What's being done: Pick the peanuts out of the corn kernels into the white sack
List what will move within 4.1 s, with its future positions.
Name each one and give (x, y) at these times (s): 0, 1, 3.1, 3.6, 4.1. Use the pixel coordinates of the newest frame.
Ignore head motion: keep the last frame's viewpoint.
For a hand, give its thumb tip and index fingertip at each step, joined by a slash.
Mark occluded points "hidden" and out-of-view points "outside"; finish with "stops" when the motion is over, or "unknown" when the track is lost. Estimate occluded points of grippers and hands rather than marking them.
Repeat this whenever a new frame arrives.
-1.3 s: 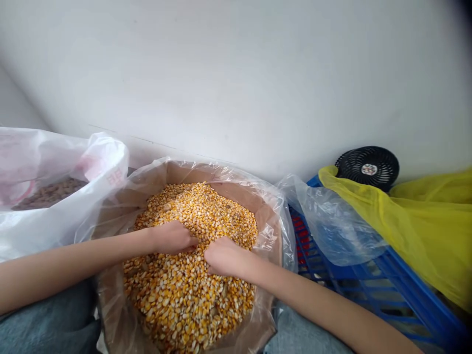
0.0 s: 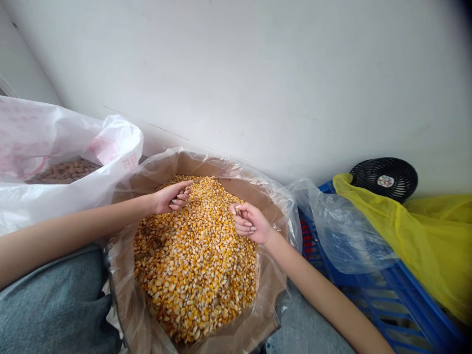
small handful of brown peanuts: (242, 220) hidden hidden (237, 212) (236, 214)
left hand: (192, 184)/(185, 192) (193, 193)/(195, 192) unknown
right hand: (236, 206)/(236, 214) (216, 208)/(215, 207) (226, 205)/(223, 208) (230, 205)/(234, 209) (230, 202)/(229, 208)

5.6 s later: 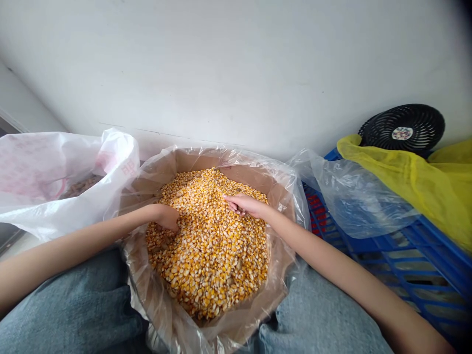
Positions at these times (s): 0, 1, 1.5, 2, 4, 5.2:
small handful of brown peanuts: (236, 207) hidden hidden (246, 236) hidden hidden
left hand: (177, 229)/(169, 232) (197, 248)/(187, 250) (211, 246)/(206, 250) (226, 284)/(233, 285) (192, 174)/(189, 178) (98, 126)/(104, 135)
right hand: (223, 196)/(234, 209) (237, 277)/(251, 264) (242, 269)/(251, 263) (232, 240)/(239, 245) (242, 192)/(238, 188) (246, 189)/(246, 188)

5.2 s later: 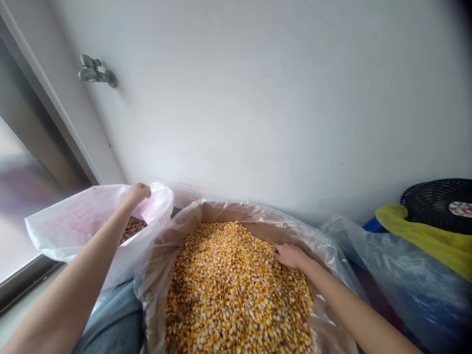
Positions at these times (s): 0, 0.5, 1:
left hand: (154, 184)/(155, 189) (232, 231)/(229, 217) (219, 234)/(221, 232)
right hand: (275, 253)/(275, 251) (238, 203)/(241, 205) (199, 210)/(198, 201)

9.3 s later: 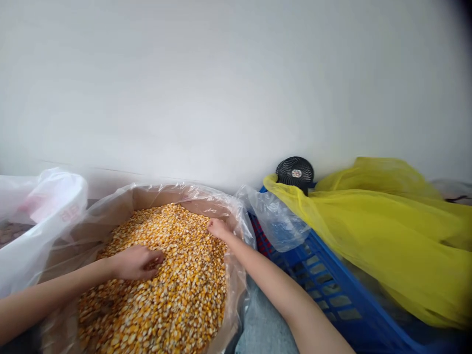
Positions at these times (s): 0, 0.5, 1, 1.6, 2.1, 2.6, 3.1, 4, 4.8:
small handful of brown peanuts: hidden hidden (206, 225) hidden hidden (203, 236) (201, 239) hidden hidden
right hand: (209, 229)/(207, 230) (203, 233)/(206, 232) (204, 217)/(202, 224) (193, 232)/(193, 240) (208, 236)/(206, 238) (199, 224)/(195, 234) (194, 229)/(193, 238) (161, 335)/(158, 339) (187, 240)/(182, 232)

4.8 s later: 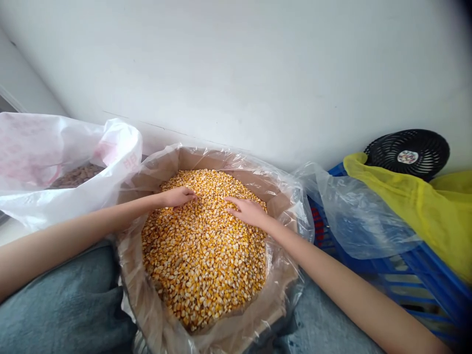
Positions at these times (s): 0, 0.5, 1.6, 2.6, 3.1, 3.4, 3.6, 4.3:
left hand: (198, 202)/(199, 206) (192, 330)/(188, 341) unknown
right hand: (229, 210)/(224, 200) (217, 328)/(216, 326) (221, 214)/(221, 210) (214, 228)/(212, 222) (215, 225)/(215, 222) (224, 204)/(227, 211) (227, 204)/(228, 212) (204, 241)/(214, 248)

